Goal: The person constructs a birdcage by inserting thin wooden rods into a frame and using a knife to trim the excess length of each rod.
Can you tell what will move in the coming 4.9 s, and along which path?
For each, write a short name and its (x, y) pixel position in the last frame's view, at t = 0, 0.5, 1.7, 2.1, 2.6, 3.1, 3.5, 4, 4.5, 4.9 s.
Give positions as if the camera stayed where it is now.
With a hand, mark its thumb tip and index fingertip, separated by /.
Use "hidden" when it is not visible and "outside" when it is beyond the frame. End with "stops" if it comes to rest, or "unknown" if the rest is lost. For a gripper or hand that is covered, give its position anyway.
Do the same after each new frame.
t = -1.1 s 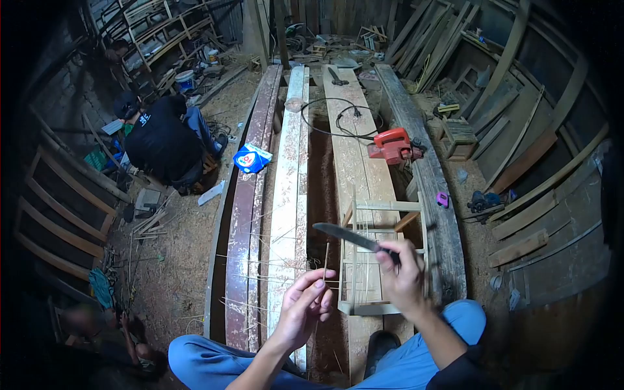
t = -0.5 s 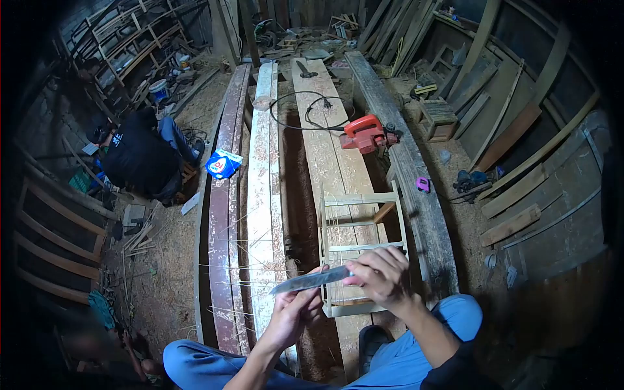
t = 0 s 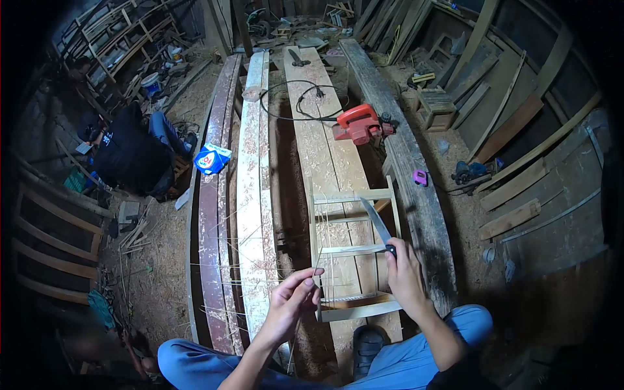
black-handled knife: (379, 227) (371, 256) (373, 271) stops
long thin wooden rod: (317, 265) (339, 262) (347, 207) (377, 166) (310, 203) (251, 215) (218, 203) (248, 222) (269, 209) (335, 201)
left hand: (311, 277)/(321, 267) (335, 272)/(340, 263) (382, 252)/(395, 239) (384, 183)/(362, 152) (296, 182)/(279, 177) (240, 219)/(248, 214) (214, 216)/(221, 213) (239, 232)/(244, 228) (251, 259)/(250, 241) (243, 239)/(246, 232)
right hand: (391, 250)/(392, 240) (373, 283)/(377, 273) (403, 265)/(400, 259) (414, 238)/(408, 243) (370, 266)/(370, 262) (274, 280)/(276, 265) (228, 252)/(231, 255) (259, 273)/(262, 273) (270, 235)/(263, 245) (333, 209)/(323, 217)

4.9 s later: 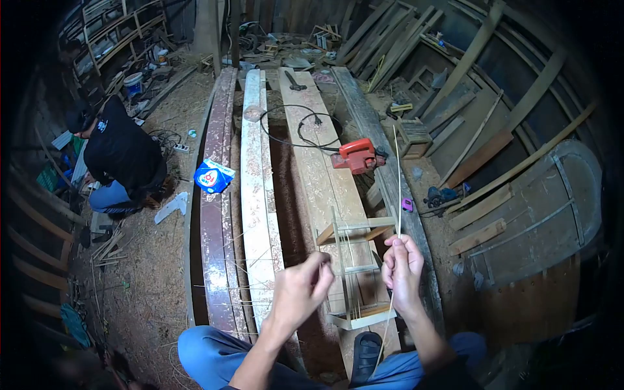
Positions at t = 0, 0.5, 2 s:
long thin wooden rod: (399, 232) (365, 284) (371, 298)
left hand: (325, 265)/(325, 259) (365, 288)/(357, 273) (355, 290)/(353, 267)
right hand: (398, 238)/(389, 243) (369, 305)/(365, 289) (374, 304)/(375, 298)

